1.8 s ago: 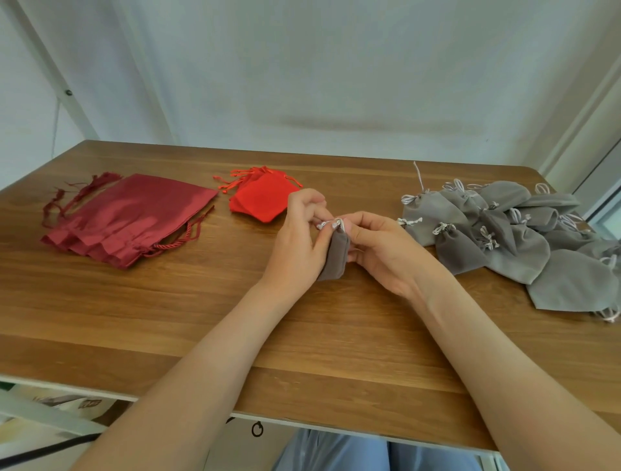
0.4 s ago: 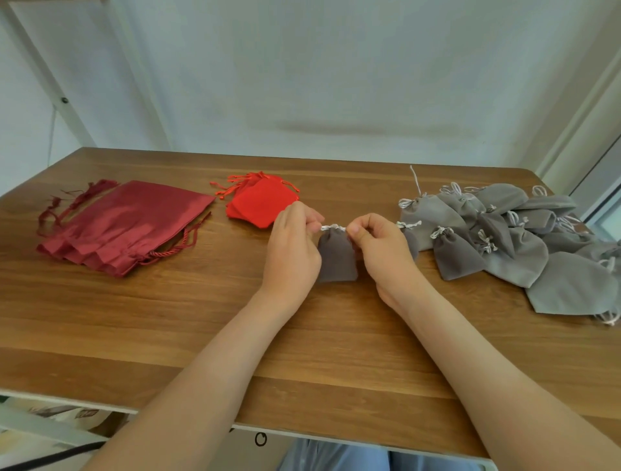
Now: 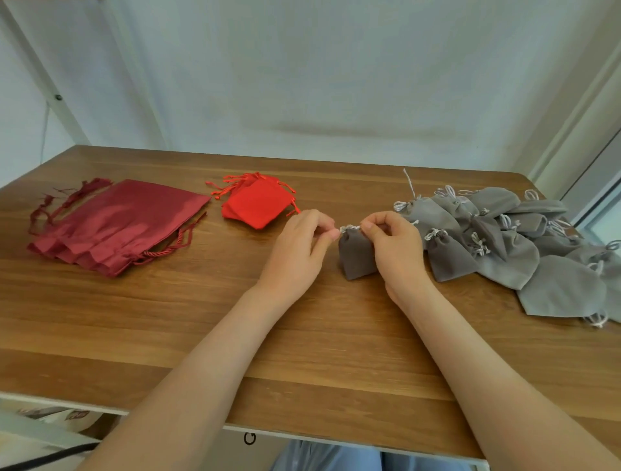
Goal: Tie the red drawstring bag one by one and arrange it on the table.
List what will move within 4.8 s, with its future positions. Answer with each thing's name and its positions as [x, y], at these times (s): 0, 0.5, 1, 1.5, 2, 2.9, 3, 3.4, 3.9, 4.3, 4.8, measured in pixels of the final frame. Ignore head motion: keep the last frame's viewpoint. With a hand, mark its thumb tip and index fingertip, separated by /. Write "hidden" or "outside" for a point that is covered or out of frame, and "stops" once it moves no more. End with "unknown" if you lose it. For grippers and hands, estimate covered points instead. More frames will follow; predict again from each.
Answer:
small dark gray drawstring bag: [357, 254] [369, 226] stops
small bright red drawstring bag: [258, 201] [258, 199] [283, 205] [341, 234] [340, 251] [348, 261] [343, 273] [336, 292] [324, 277] [337, 283] [345, 284]
left hand: [331, 230]/[332, 232] [280, 236]/[268, 202] [269, 236]/[278, 214] [326, 226]/[334, 216] [316, 214]/[316, 232] [309, 210]/[301, 240] [313, 226]/[311, 239] [316, 228]/[323, 213] [330, 222]/[331, 240] [348, 242]/[345, 245] [352, 243]/[348, 249]
right hand: [367, 222]/[360, 222] [344, 231]/[325, 212] [336, 241]/[324, 218] [350, 231]/[353, 205] [353, 213]/[353, 216] [369, 200]/[363, 194] [349, 211]/[344, 201] [328, 241]/[328, 246] [330, 227]/[333, 225] [335, 232]/[347, 220] [334, 227]/[346, 234]

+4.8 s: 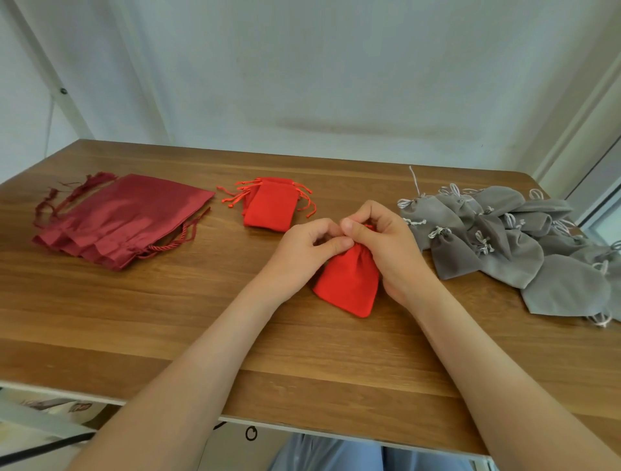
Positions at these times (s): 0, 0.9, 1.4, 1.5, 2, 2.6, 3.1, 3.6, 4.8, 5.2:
small bright red drawstring bag: [349, 280] [350, 278] [346, 279] [348, 278] [359, 275] [346, 269] [326, 248] [333, 251] [332, 275] [331, 271]
left hand: [356, 239]/[352, 245] [340, 227]/[345, 231] [339, 231]/[347, 244] [342, 233]/[348, 245] [355, 239]/[356, 233] [340, 225]/[343, 235] [318, 201]/[332, 207] [317, 203]/[329, 210] [332, 218]/[327, 246] [328, 216]/[337, 229]
right hand: [338, 223]/[351, 230] [350, 220]/[348, 226] [347, 220]/[342, 221] [346, 219]/[346, 223] [346, 215]/[345, 221] [349, 215]/[341, 208] [347, 226]/[348, 242] [357, 203]/[353, 218] [333, 231]/[340, 217] [329, 226]/[334, 232]

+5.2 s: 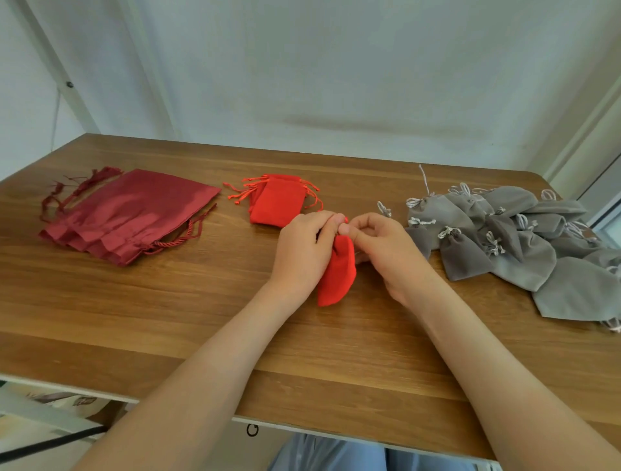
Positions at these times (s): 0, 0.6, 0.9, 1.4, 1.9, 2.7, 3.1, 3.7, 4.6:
small bright red drawstring bag: [339, 270] [335, 270] [337, 268] [352, 266] [353, 265] [346, 266] [333, 265] [336, 276] [345, 277]
left hand: [337, 215]/[346, 228] [338, 212]/[345, 219] [337, 209]/[352, 221] [345, 210]/[359, 214] [342, 216]/[347, 208] [336, 217]/[346, 221] [337, 214]/[339, 209] [338, 213]/[342, 214] [335, 215]/[337, 229]
right hand: [338, 225]/[342, 231] [335, 230]/[332, 238] [334, 231]/[330, 239] [345, 222]/[340, 227] [348, 220]/[346, 223] [348, 226]/[342, 232] [363, 219]/[350, 202] [350, 225]/[346, 214] [350, 219]/[345, 223]

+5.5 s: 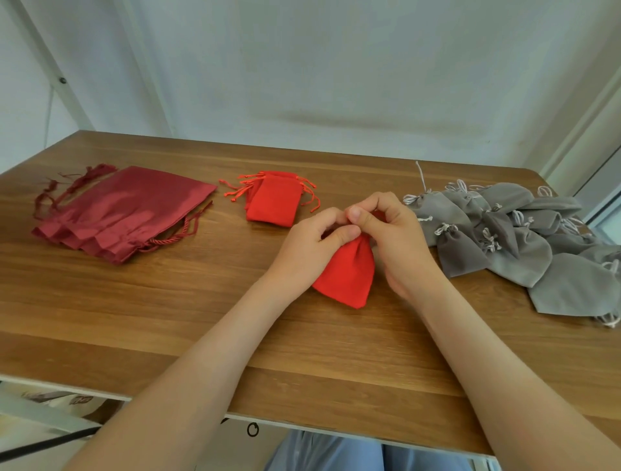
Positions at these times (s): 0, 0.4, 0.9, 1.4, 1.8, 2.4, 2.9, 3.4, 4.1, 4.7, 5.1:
small bright red drawstring bag: [349, 271] [346, 271] [345, 267] [346, 260] [333, 250] [339, 254] [341, 266] [361, 274] [339, 274] [355, 271] [360, 276]
left hand: [356, 227]/[359, 229] [349, 231]/[349, 235] [343, 223]/[338, 226] [323, 216]/[319, 233] [334, 197]/[349, 206] [319, 206]/[329, 205] [328, 216]/[334, 217] [347, 218]/[346, 235] [335, 212]/[348, 219] [343, 215]/[351, 221] [349, 230]/[354, 232]
right hand: [346, 208]/[349, 213] [353, 223]/[341, 219] [349, 214]/[344, 215] [355, 208]/[341, 206] [356, 220]/[354, 235] [352, 210]/[346, 215] [339, 225]/[328, 218] [347, 226]/[354, 211] [333, 230]/[328, 238] [341, 224]/[336, 233] [347, 225]/[341, 236]

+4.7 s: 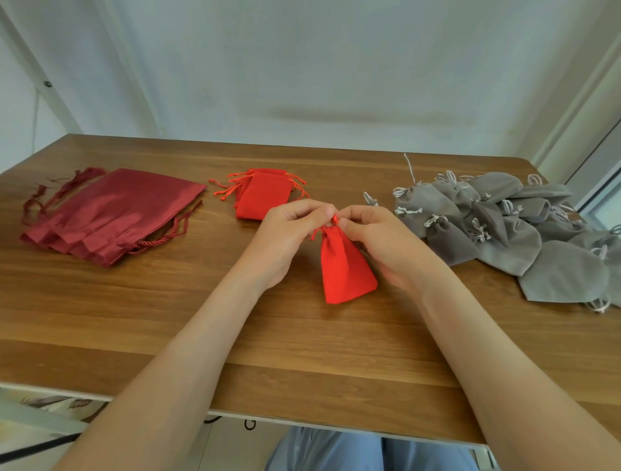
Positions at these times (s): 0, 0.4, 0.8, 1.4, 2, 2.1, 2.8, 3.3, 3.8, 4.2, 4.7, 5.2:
small bright red drawstring bag: [344, 266] [351, 272] [355, 278] [352, 280] [334, 264] [330, 262] [340, 259] [343, 249] [368, 231] [390, 214] stops
small bright red drawstring bag: [263, 193] [263, 193] [263, 193] [263, 193] [263, 193] [263, 193] [263, 193] [263, 193] [263, 193] [265, 195] [276, 197] [339, 238]
left hand: [330, 210]/[339, 216] [338, 225]/[342, 227] [336, 238]/[332, 241] [333, 238]/[332, 239] [325, 218]/[326, 216] [324, 216]/[323, 216] [324, 210]/[325, 214] [302, 217]/[314, 210] [286, 220]/[284, 194] [276, 211]/[279, 208] [276, 189]/[277, 194] [315, 203]/[322, 182]
right hand: [330, 219]/[324, 228] [336, 220]/[330, 231] [344, 222]/[340, 233] [340, 223]/[340, 230] [342, 211]/[328, 217] [331, 219]/[321, 219] [332, 214]/[331, 220] [353, 213]/[351, 216] [397, 200]/[403, 179] [362, 208]/[350, 181] [328, 223]/[319, 209] [344, 200]/[347, 202]

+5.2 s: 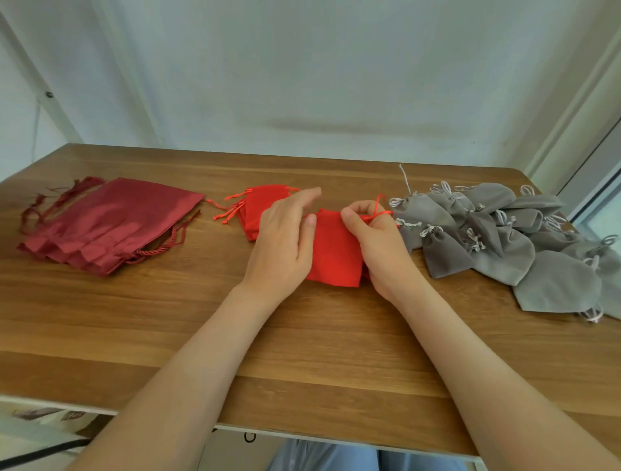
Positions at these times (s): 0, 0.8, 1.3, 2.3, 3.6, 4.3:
small bright red drawstring bag: [336, 249] [331, 247] [331, 271] [338, 274] [330, 277] [309, 247]
left hand: [312, 214]/[319, 193] [283, 199]/[271, 238] [308, 212]/[309, 236] [322, 218]/[316, 248] [340, 235]/[334, 244] [311, 204]/[323, 205]
right hand: [340, 210]/[344, 212] [380, 204]/[367, 224] [311, 241]/[310, 236] [326, 233]/[323, 228] [334, 222]/[332, 206] [329, 230]/[330, 238]

